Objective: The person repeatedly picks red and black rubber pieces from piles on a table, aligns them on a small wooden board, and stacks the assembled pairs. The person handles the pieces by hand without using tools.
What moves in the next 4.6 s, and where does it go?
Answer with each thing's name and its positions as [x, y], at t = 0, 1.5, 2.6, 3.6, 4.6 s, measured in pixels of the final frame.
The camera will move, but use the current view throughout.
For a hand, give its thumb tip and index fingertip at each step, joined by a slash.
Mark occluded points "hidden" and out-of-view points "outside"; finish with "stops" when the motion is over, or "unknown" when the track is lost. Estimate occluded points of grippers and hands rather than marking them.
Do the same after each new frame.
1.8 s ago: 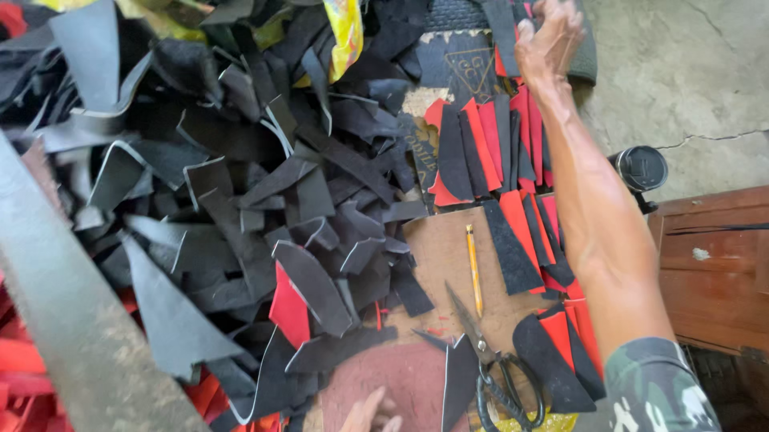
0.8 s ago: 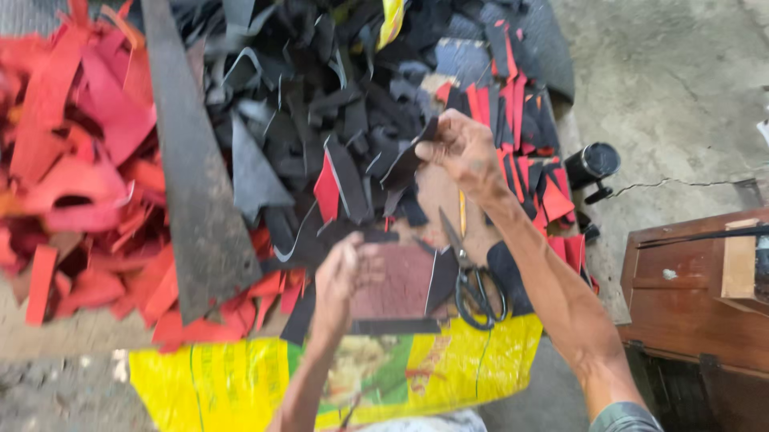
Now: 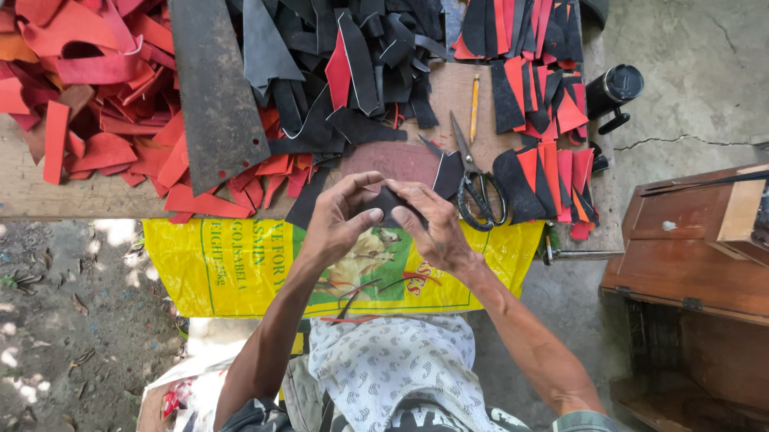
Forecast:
rusty hand saw blade: [216, 78] [212, 49] hidden hidden hidden
curved black rubber piece: [384, 204] [404, 237] [386, 212] [331, 186] [327, 62]
bunch of black rubber scraps: [312, 60] [312, 60] [312, 60] [312, 60] [312, 95]
left hand: [381, 214]/[380, 176] [193, 143]/[182, 137] outside [226, 120]/[210, 102] [293, 134]/[279, 105]
right hand: [396, 211]/[390, 184] [412, 235]/[402, 238] [398, 214]/[391, 219] [345, 191]/[341, 185] [337, 62]/[341, 60]

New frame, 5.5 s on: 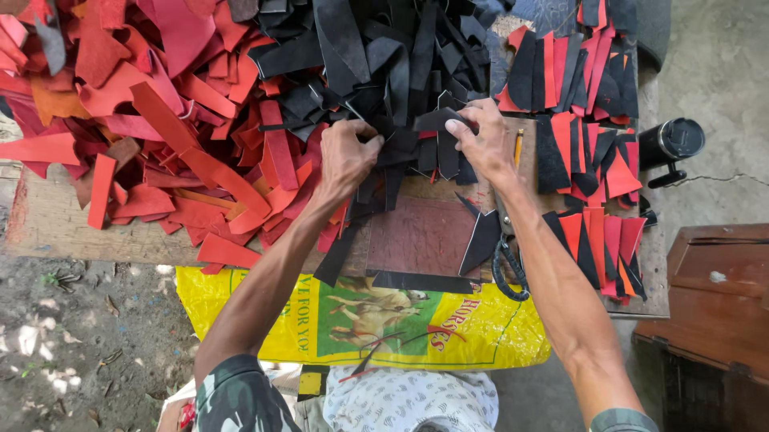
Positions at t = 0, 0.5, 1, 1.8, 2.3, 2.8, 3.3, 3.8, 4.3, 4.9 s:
curved black rubber piece: [440, 121] [420, 136] [426, 23] [364, 239] [362, 257] [367, 265] [367, 244] [406, 168] [450, 158] [439, 162]
narrow black rubber strip: [338, 253] [338, 253] [338, 253] hidden hidden hidden [337, 235] [321, 211] [260, 192] hidden
bunch of black rubber scraps: [384, 138] [369, 105] [354, 72] stops
right hand: [451, 123]/[456, 116] [435, 140]/[438, 134] [449, 55]/[442, 45] [383, 234]/[381, 218] [375, 249]/[373, 235] [367, 257]/[366, 244] [378, 239]/[374, 228] [431, 145]/[420, 140] [451, 166]/[453, 149] [455, 188]/[448, 179]

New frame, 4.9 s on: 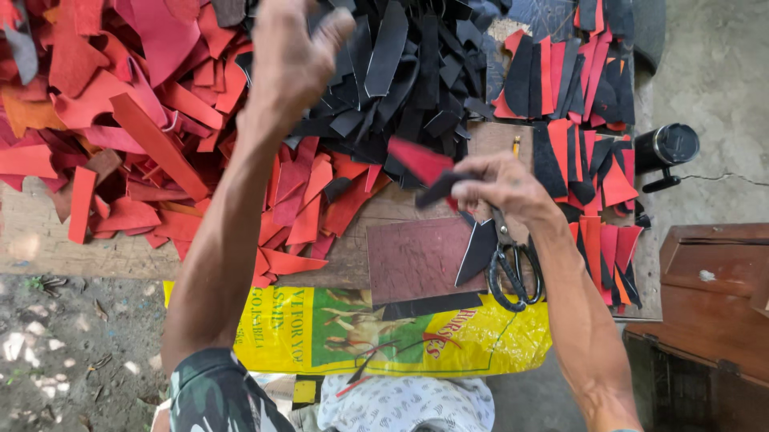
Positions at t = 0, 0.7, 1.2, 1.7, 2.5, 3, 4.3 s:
curved black rubber piece: [442, 187] [419, 245] [422, 276] [420, 271] [408, 272] stops
crimson tapered rubber piece: [418, 160] [362, 254] [385, 267] [401, 266] [387, 259] stops
pointed black rubber piece with white edge: [477, 251] [477, 251] [477, 251] [477, 251] [477, 251] [483, 242] [455, 200]
left hand: [349, 28]/[330, 21] [355, 272]/[355, 253] [377, 279]/[378, 259] [389, 270]/[394, 254] [376, 301]/[366, 281] [352, 294]/[346, 291] [330, 182]/[323, 150]
right hand: [455, 194]/[447, 185] [427, 252]/[434, 227] [420, 285]/[421, 259] [421, 274]/[417, 244] [449, 293]/[448, 277] [472, 258]/[468, 254] [428, 230]/[424, 215]

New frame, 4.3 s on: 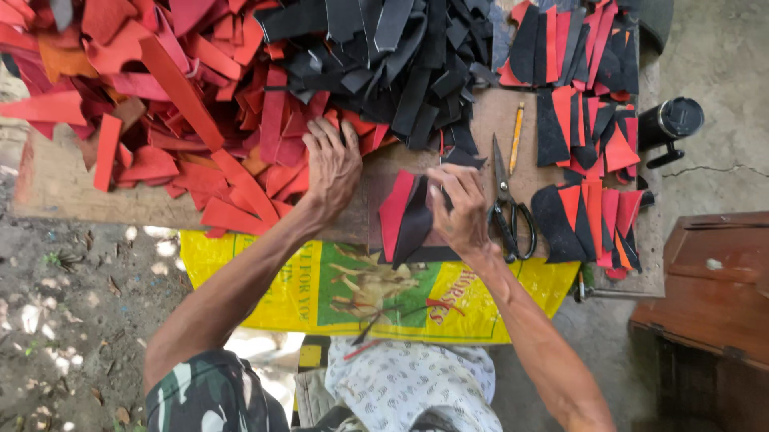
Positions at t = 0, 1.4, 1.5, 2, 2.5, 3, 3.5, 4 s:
pointed black rubber piece with white edge: [460, 161] [449, 173] stops
bunch of black rubber scraps: [367, 36] [344, 6] outside outside outside outside [345, 16] [375, 33]
bunch of red rubber scraps: [300, 138] [281, 115] [261, 105] [328, 53] [305, 29] [242, 16] [191, 55] [193, 45]
left hand: [342, 151]/[337, 118] [316, 107]/[313, 90] [296, 110]/[295, 92] [381, 97]/[367, 51] [333, 63]/[332, 32] [291, 40]/[299, 20] [241, 128]/[250, 107] [231, 138]/[238, 113]
right hand: [434, 189]/[430, 173] [394, 13]/outside [395, 6]/outside outside outside outside [361, 82]/[349, 24] [319, 103]/[314, 93]

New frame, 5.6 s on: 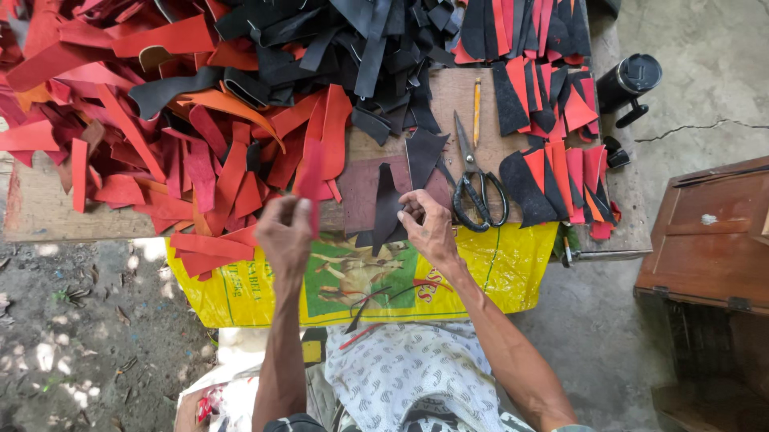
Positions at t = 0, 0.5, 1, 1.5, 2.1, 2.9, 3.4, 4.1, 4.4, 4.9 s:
curved black rubber piece: [387, 209] [396, 210] [396, 209] [393, 207] [390, 204] [414, 208] [411, 202] [406, 193] [401, 179] [401, 179]
crimson tapered rubber piece: [310, 182] [299, 180] [285, 177] stops
wide orange-red rubber strip: [335, 130] [337, 128] [335, 200] [374, 211] [376, 211] [375, 198] stops
left hand: [309, 201]/[299, 195] [341, 167]/[320, 164] [331, 171]/[316, 145] [368, 202]/[373, 174] [367, 206]/[367, 188] [366, 199]/[366, 176] [369, 211]/[366, 179] [359, 211]/[366, 178] [356, 213]/[365, 179] [355, 213]/[357, 164]
right hand: [402, 213]/[403, 201] [409, 215]/[397, 192] [405, 214]/[396, 185] [403, 215]/[391, 184] [401, 209]/[400, 185] [427, 207]/[425, 190] [416, 219]/[422, 195] [401, 235]/[419, 197] [388, 239]/[418, 194] [387, 240]/[419, 195]

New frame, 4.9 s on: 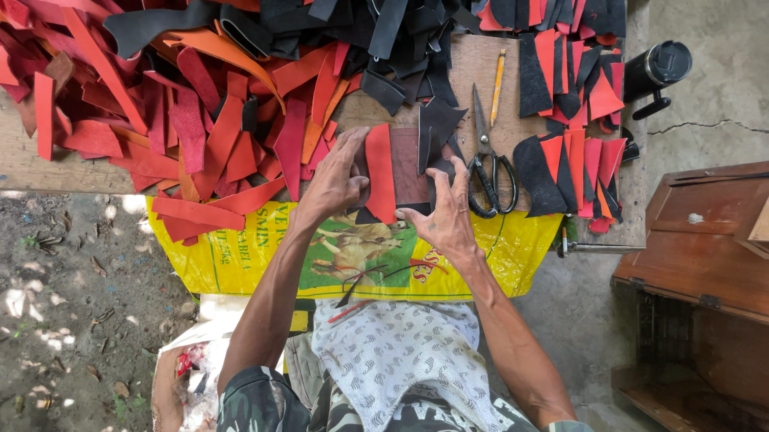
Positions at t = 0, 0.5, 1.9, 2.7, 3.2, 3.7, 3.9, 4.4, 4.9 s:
wide orange-red rubber strip: [381, 173] [383, 175] [413, 206] [410, 206] [399, 197] [377, 186] [378, 193] [386, 190] [386, 194]
left hand: [361, 185]/[366, 131] [384, 175]/[374, 126] [379, 208]/[383, 193] [360, 204]/[356, 183] [360, 199]/[359, 188] [358, 156]/[351, 131] [367, 166]/[366, 155] [375, 159]/[377, 148] [369, 166]/[370, 142]
right hand: [394, 216]/[431, 169] [394, 217]/[432, 169] [443, 218]/[448, 187] [453, 206]/[456, 185] [427, 200]/[431, 184] [407, 227]/[403, 218] [420, 219]/[414, 208] [401, 240]/[401, 214] [399, 246]/[400, 217]

